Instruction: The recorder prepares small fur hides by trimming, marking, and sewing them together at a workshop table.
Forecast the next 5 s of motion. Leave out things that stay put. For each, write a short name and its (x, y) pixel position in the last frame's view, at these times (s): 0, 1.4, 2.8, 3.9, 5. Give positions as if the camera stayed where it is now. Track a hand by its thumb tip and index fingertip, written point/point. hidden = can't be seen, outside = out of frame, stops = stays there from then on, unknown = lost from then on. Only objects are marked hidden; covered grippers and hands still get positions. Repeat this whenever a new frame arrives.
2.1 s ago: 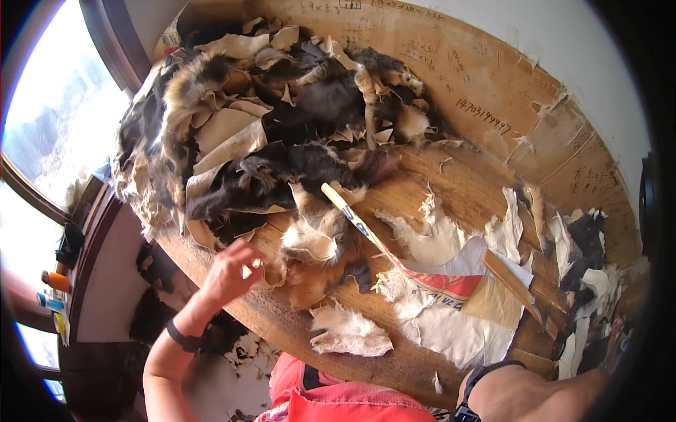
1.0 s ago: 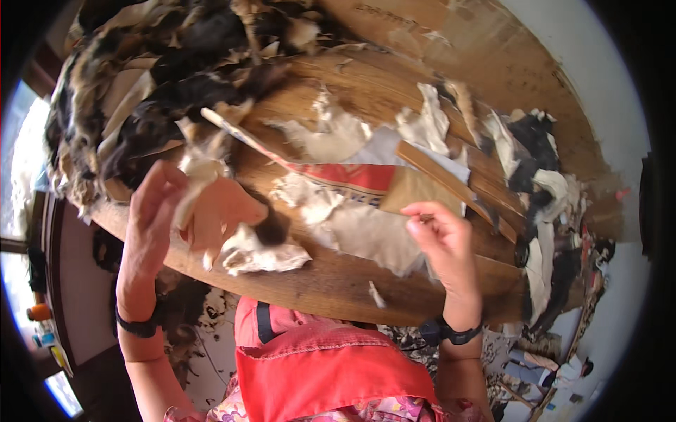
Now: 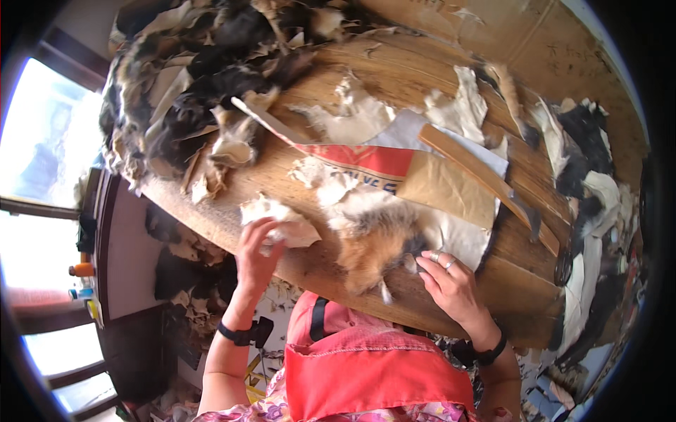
orange fur scrap with black end: (378, 243) (285, 155) (310, 171) stops
small white fur scrap: (280, 223) (339, 267) (402, 261) (428, 218) (425, 217)
left hand: (281, 240)/(278, 224) (267, 238)/(283, 236) (338, 279)/(348, 272) (393, 248)/(400, 242) (383, 224)/(379, 221)
right hand: (425, 273)/(422, 260) (393, 233)/(375, 247) (430, 297)/(431, 282) (456, 271)/(456, 262) (450, 229)/(459, 225)

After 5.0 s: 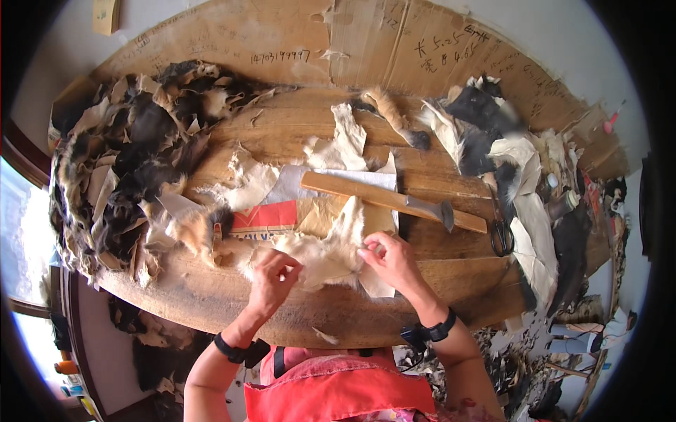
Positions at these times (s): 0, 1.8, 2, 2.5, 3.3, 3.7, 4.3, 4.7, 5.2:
small white fur scrap: (330, 251) (280, 165) stops
tan fur strip with dark tip: (393, 115) (346, 230) (379, 268) (353, 288) (370, 226) (377, 229) (377, 229) (377, 229) (388, 212)
large white-backed hide panel: (333, 262) (333, 262) (333, 262) (333, 262) (333, 262) (319, 264) (346, 253) (323, 268) (323, 267)
left hand: (298, 268)/(293, 267) (301, 264)/(292, 217) (341, 288)/(346, 268) (315, 304)/(325, 290) (334, 254)/(347, 243) (326, 290)/(340, 280) (338, 232)/(336, 224) (357, 257)/(352, 251) (319, 267)/(318, 251)
right hand: (360, 254)/(368, 247) (398, 205)/(401, 199) (418, 246)/(417, 242) (410, 288)/(409, 281) (414, 253)/(406, 230) (383, 293)/(380, 282) (388, 251)/(393, 248) (393, 260)/(397, 262) (418, 204)/(412, 207)

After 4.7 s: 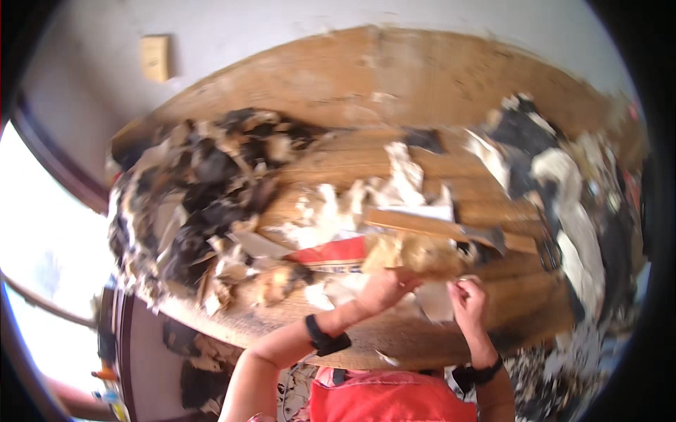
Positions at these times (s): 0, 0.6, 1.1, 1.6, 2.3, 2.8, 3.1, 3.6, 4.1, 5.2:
tan fur strip with dark tip: (435, 256) (444, 241) (430, 153) stops
gray and white fur strip: hidden hidden hidden hidden (138, 145) (178, 218) (210, 238) (281, 301) (252, 288) (217, 272)
left hand: (417, 284)/(413, 279) (383, 296)/(382, 281) (332, 309)/(329, 298) (183, 197)/(178, 186) (156, 168)/(150, 155) (176, 234)/(185, 221) (209, 263)/(204, 246) (222, 272)/(220, 267) (220, 274)/(217, 274) (190, 251)/(186, 245)
right hand: (450, 286)/(454, 287) (470, 230)/(465, 234) (440, 208)/(439, 195) (447, 269)/(451, 262) (363, 275)/(369, 269) (227, 259)/(234, 244) (258, 270)/(263, 278) (314, 332)/(320, 336) (326, 329)/(329, 325) (304, 322)/(305, 313)

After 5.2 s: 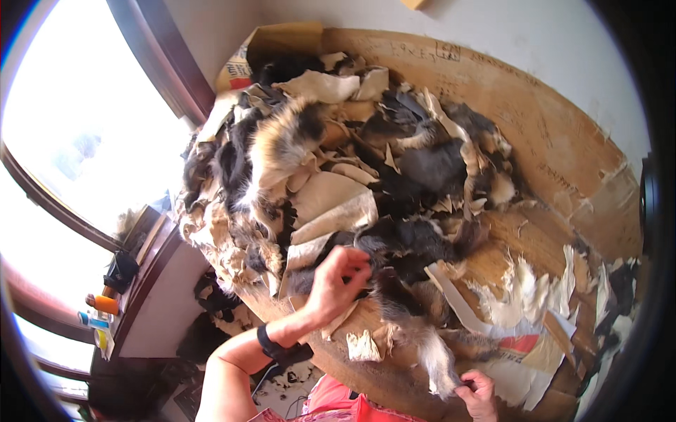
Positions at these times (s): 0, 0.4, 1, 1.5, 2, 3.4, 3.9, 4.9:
golden fur piece with gray patch: (283, 137) (288, 127) (450, 299) (442, 302) (480, 327) (508, 410) (508, 418) (529, 386)
left hand: (362, 268)/(362, 258) (283, 139)/(277, 134) (388, 256)/(394, 242) (398, 292)/(409, 285) (419, 341)/(438, 311) (519, 383)/(527, 372) (524, 380)/(539, 366) (506, 401)/(496, 407)
right hand: (453, 388)/(455, 379) (467, 355)/(470, 347) (478, 300)/(449, 284) (483, 313)/(474, 296) (515, 338)/(517, 315) (507, 413)/(508, 418) (502, 421)/outside (566, 353)/(572, 344)

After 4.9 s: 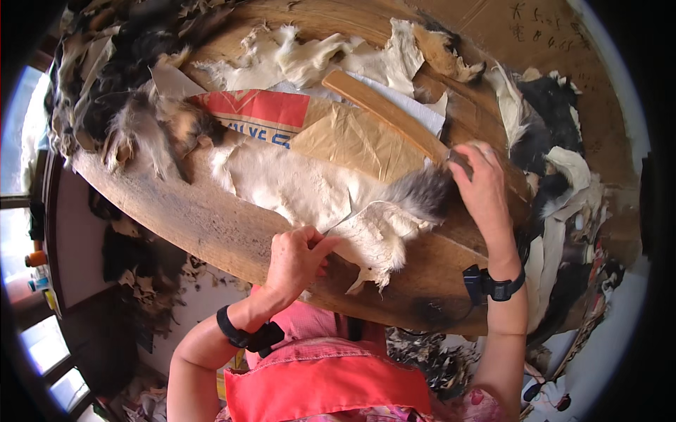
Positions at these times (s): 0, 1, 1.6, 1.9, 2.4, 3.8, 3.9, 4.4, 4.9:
golden fur piece with gray patch: (382, 222) (386, 225) (386, 225) (386, 236) (385, 240) (408, 277) (408, 276) (401, 307) (415, 292)
metal fur knife: (456, 160) (504, 165) (297, 235) (315, 251) (320, 242) (331, 286) (331, 286) (330, 293) (328, 291)
left hand: (334, 240)/(324, 250) (320, 214)/(316, 189) (342, 233)/(335, 223) (346, 239)/(340, 233) (350, 229)/(345, 224) (355, 266)/(354, 263) (355, 267)/(354, 264) (356, 275)/(354, 272) (353, 278)/(354, 276)
right hand: (448, 171)/(456, 155) (489, 175)/(499, 162) (350, 223)/(347, 197) (370, 220)/(367, 202) (367, 213)/(366, 211) (387, 308)/(384, 305) (395, 296)/(393, 294) (385, 341)/(384, 337) (426, 291)/(429, 290)

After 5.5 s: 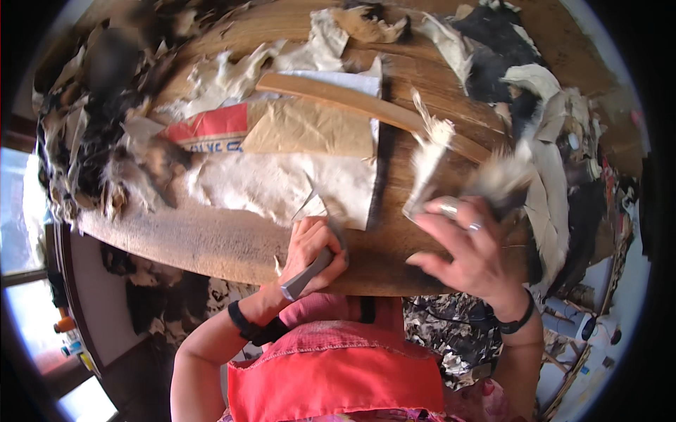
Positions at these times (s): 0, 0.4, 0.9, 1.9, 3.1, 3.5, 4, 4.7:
golden fur piece with gray patch: (470, 174) (446, 177) (420, 151) (182, 17) stops
small triangular hide piece: (313, 209) (322, 222) (322, 222) (326, 235) (317, 224) (318, 232) (318, 232) (298, 213)
metal fur knife: (309, 271) (377, 245) (460, 143) (477, 147) stops
black-handled scissors: (513, 179) (513, 179) (513, 179) (513, 179) (513, 179) (513, 179) (513, 179) (496, 236)
left hand: (341, 256)/(335, 252) (389, 274)/(408, 240) (365, 134)/(363, 135) (314, 217)/(307, 219) (280, 248)/(303, 230) (296, 209)/(303, 200) (286, 210)/(291, 212) (292, 212)/(291, 202)
right hand: (418, 252)/(424, 219) (368, 265)/(369, 229) (456, 155)/(456, 136) (363, 238)/(358, 218) (328, 234)/(333, 223) (336, 236)/(343, 224) (507, 220)/(516, 209) (486, 254)/(492, 253)

